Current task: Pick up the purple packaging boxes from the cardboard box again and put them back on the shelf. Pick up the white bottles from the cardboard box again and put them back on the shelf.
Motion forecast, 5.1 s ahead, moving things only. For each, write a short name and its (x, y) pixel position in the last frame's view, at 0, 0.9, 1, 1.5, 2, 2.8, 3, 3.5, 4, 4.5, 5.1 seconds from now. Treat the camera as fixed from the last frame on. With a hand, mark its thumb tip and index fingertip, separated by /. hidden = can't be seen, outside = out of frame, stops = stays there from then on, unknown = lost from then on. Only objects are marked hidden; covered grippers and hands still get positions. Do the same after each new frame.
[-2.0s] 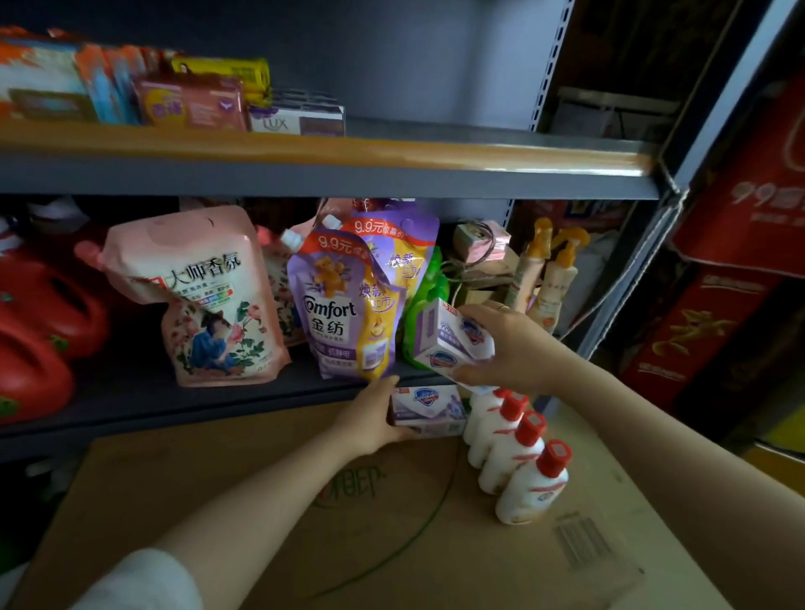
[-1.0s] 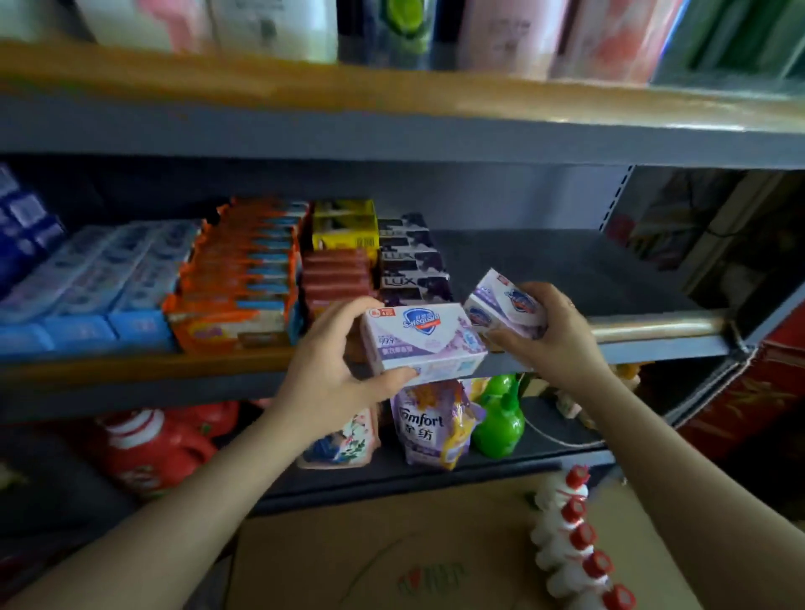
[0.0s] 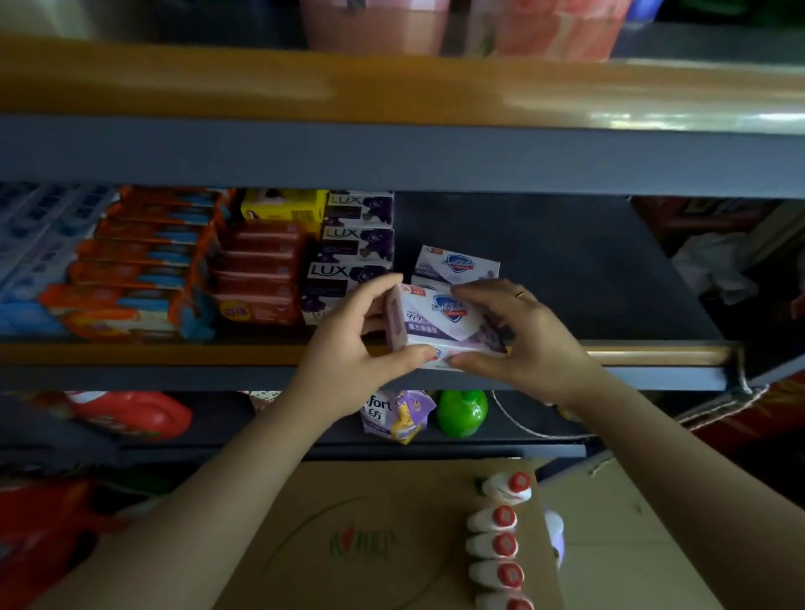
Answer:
purple and white soap box: (457, 267) (457, 267) (457, 267) (422, 193) (433, 187) stops
purple and white soap box: (440, 326) (465, 300) (457, 290) (422, 227) (431, 218) stops
white bottle with red cap: (506, 487) (506, 487) (506, 487) (506, 487) (506, 487) (507, 485) (517, 483) (590, 501) (657, 356) (564, 247) (564, 230)
white bottle with red cap: (492, 518) (492, 518) (492, 518) (492, 518) (492, 518) (492, 518) (494, 515) (492, 505) (522, 430) (533, 327) (538, 297)
left hand: (440, 355)/(412, 272) (366, 310)/(374, 263) (366, 311)/(375, 266) (375, 305)/(383, 254) (404, 320)/(408, 309) (458, 519)/(469, 500) (477, 526)/(481, 502) (505, 522)/(498, 509) (541, 437)/(532, 401) (564, 341)/(542, 302) (556, 303)/(546, 271)
right hand: (445, 362)/(449, 288) (470, 327)/(478, 276) (460, 312)/(468, 260) (423, 240)/(433, 206) (455, 251)/(453, 245) (505, 499)/(507, 475) (514, 493)/(518, 477) (588, 483)/(577, 480) (621, 358)/(625, 339) (547, 243)/(553, 230) (569, 249)/(589, 215)

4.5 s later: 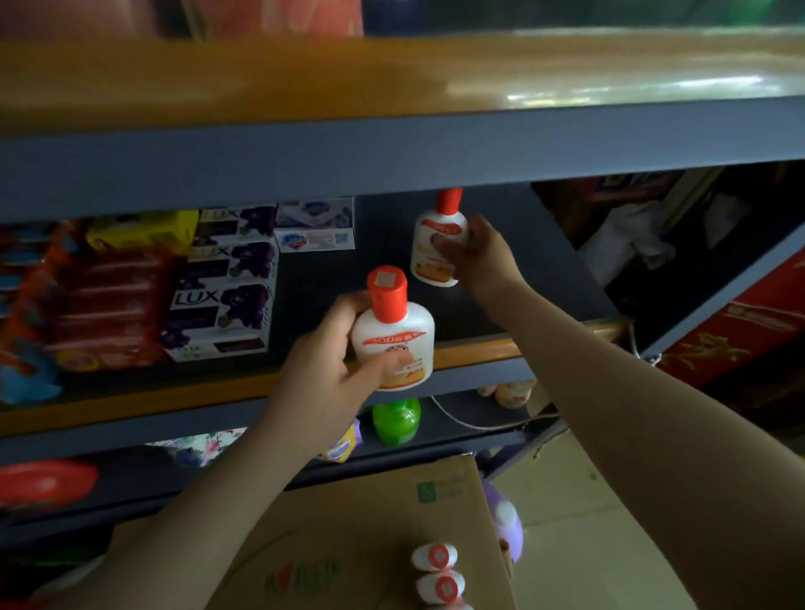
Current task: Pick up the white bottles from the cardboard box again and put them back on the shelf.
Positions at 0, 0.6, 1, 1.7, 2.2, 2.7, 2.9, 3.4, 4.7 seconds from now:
white bottle with red cap: (440, 243) (430, 226) (430, 226) (430, 226) (430, 226) (402, 210) (402, 203) (395, 222) (395, 222)
white bottle with red cap: (392, 340) (402, 304) (428, 278) (435, 253) (421, 254) (420, 257) (406, 261) (417, 256) hidden
white bottle with red cap: (434, 556) (434, 556) (434, 556) (434, 556) (434, 556) (434, 556) (434, 556) (434, 556) (469, 524)
left hand: (424, 352)/(400, 311) (421, 308)/(408, 274) (419, 301)/(399, 238) (379, 348)/(383, 350) (389, 358)/(392, 342) (426, 264)/(414, 235) (406, 265)/(400, 239) (397, 282)/(382, 256) (438, 597)/(433, 562)
right hand: (435, 238)/(443, 224) (455, 243)/(472, 205) (421, 304)/(431, 268) (433, 280)/(443, 225) (444, 287)/(466, 241) (418, 214)/(403, 211) (419, 225)/(400, 210) (474, 222)/(455, 211) (468, 513)/(468, 506)

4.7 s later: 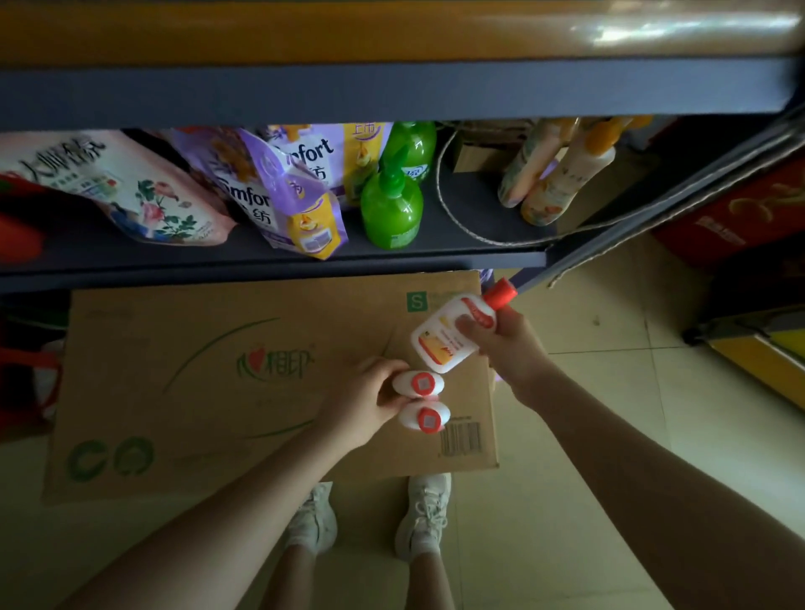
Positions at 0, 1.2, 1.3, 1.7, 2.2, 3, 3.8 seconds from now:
white bottle with red cap: (457, 330) outside outside hidden hidden hidden hidden
white bottle with red cap: (418, 384) outside outside outside outside hidden outside
white bottle with red cap: (425, 416) (425, 416) (425, 416) (425, 416) (425, 416) (416, 411) outside
left hand: (409, 394)/(409, 364) outside outside outside outside (332, 332)/(345, 296) outside
right hand: (457, 321)/(459, 315) outside outside outside (542, 128)/(533, 114) (413, 422)/(415, 388) outside

